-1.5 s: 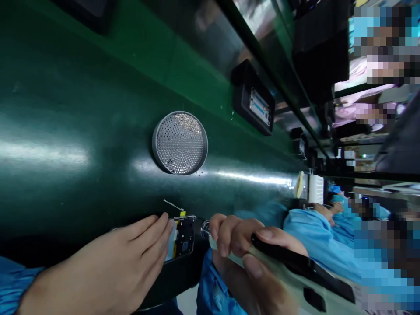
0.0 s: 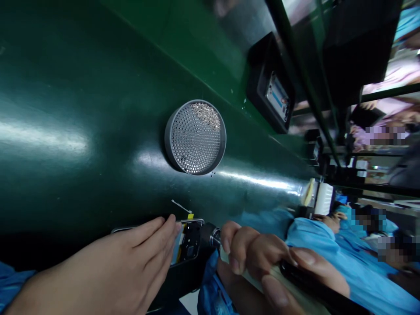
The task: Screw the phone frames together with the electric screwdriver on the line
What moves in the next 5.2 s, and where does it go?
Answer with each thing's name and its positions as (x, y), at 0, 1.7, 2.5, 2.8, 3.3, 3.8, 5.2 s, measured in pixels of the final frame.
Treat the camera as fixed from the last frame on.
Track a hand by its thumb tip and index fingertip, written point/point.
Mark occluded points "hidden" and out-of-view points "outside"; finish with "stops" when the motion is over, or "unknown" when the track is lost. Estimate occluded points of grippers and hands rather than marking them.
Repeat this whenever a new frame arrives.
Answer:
pale green electric screwdriver: hidden (300, 292) (340, 303) (396, 291) outside hidden hidden
open phone with white battery: (164, 244) (165, 244) (163, 244) (156, 259) (156, 259) (156, 259) (156, 244)
thin white strip: (181, 207) (181, 207) (181, 207) (182, 206) (180, 239) (177, 293) (172, 211)
left hand: (149, 293)/(179, 249) (155, 291)/(180, 251) (148, 285)/(175, 252) (163, 229)/(173, 220) (173, 201)/(169, 206) outside (159, 250)/(166, 221)
right hand: (268, 277)/(299, 258) (249, 251)/(242, 258) (319, 267)/(250, 253) unknown

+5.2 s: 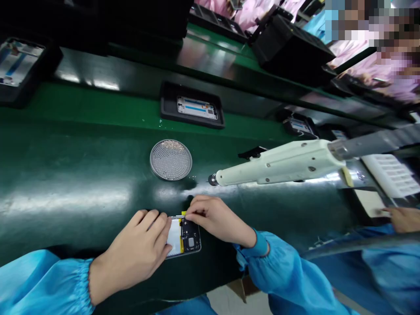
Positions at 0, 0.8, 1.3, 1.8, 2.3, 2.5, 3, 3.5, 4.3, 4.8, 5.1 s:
open phone with white battery: (167, 238) (167, 239) (170, 238) (169, 241) (170, 246) (170, 248) (172, 245) (175, 245) (170, 241) (166, 241) (165, 240)
thin white strip: (177, 216) (179, 219) (178, 219) (175, 224) (182, 236) (180, 236) (183, 227) (185, 224) (179, 221) (176, 219) (174, 217)
left hand: (170, 242)/(171, 220) (170, 244)/(175, 221) (173, 257)/(172, 226) (168, 263)/(172, 237) (165, 274)/(172, 254) (164, 281)/(171, 254) (169, 258)/(174, 243) (169, 254)/(171, 250) (167, 251)/(167, 245) (160, 252)/(166, 238) (159, 252)/(160, 242)
right hand: (187, 215)/(187, 220) (203, 207)/(216, 211) (183, 230)/(180, 208) (182, 231)/(179, 220) (187, 240)/(185, 229) (185, 239)/(184, 231) (187, 237)/(187, 228) (193, 230)/(189, 225) (185, 220)/(182, 225) (181, 222)/(183, 225) (180, 217)/(181, 222)

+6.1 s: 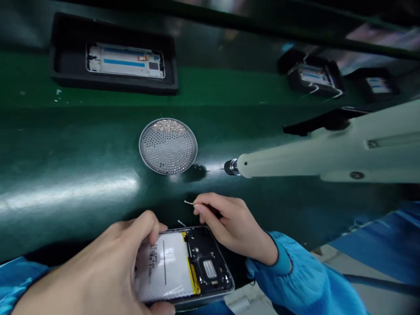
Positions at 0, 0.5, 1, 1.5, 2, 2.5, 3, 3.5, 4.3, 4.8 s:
open phone with white battery: (174, 270) (157, 270) (152, 269) (151, 270) (152, 272) (151, 273) (151, 272) (149, 274) (147, 252) (147, 250)
thin white strip: (190, 203) (193, 197) stops
small white side button: (182, 223) (182, 223) (179, 224) (173, 230) (172, 251) (169, 256) (168, 257) (168, 258) hidden hidden
left hand: (149, 281)/(151, 249) (152, 287)/(153, 276) (141, 288)/(143, 282) (143, 299)/(143, 289) (141, 302)/(140, 293) (141, 305)/(139, 296) (141, 297)/(138, 293) (142, 288)/(135, 290) (142, 270)/(137, 266) (144, 270)/(138, 264)
right hand: (198, 207)/(193, 209) (202, 202)/(198, 196) (186, 226)/(180, 225) (184, 235)/(173, 229) (173, 253)/(173, 239) (171, 256)/(171, 251) (170, 256)/(165, 254) (179, 263)/(164, 255) (180, 247)/(164, 232) (185, 259)/(179, 231)

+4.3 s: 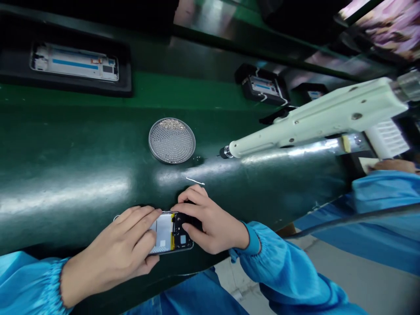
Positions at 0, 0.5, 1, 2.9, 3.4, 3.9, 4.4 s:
black foam tray: (64, 60) (64, 60) (64, 60) hidden (53, 208) stops
silver phone frame with blue strips: (75, 63) (75, 63) (75, 63) (75, 63) (68, 203) (96, 204) (100, 205)
left hand: (154, 245)/(150, 241) (155, 245)/(150, 240) (156, 241)/(147, 230) unknown
right hand: (186, 223)/(171, 212) (190, 232)/(185, 209) (214, 200)/(223, 203) unknown

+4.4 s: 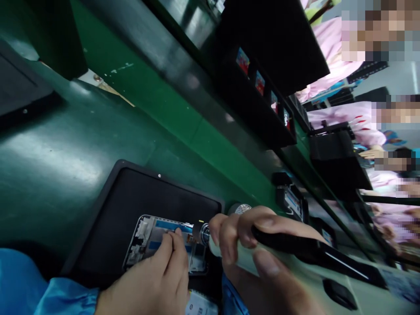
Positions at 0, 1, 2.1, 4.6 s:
pale green electric screwdriver: (322, 280) (289, 282) (265, 265) hidden
silver phone frame with blue strips: (167, 244) (169, 245) (176, 248) (159, 239)
left hand: (187, 278)/(186, 253) (183, 273)/(186, 254) (178, 268)/(185, 239) outside/(215, 310)
right hand: (257, 251)/(275, 228) (256, 248)/(254, 217) (250, 243)/(229, 252) unknown

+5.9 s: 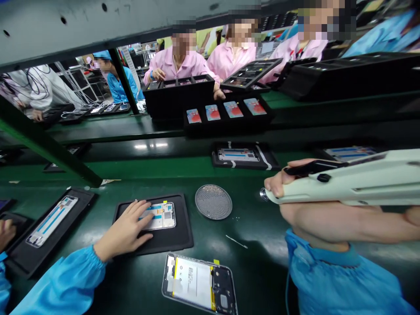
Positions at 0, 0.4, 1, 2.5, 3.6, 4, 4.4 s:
pale green electric screwdriver: hidden (382, 179) (353, 178) (290, 232) (298, 226) (300, 225) (288, 225)
open phone with white battery: (199, 283) (199, 283) (199, 283) (209, 253) stops
black foam tray: (152, 225) (147, 206) (153, 154) stops
silver phone frame with blue strips: (152, 216) (151, 150) (151, 150) (151, 150) hidden hidden hidden
left hand: (149, 235)/(155, 220) (137, 225)/(150, 220) (172, 208)/(172, 194) (203, 275)/(203, 257) (200, 277)/(201, 259) stops

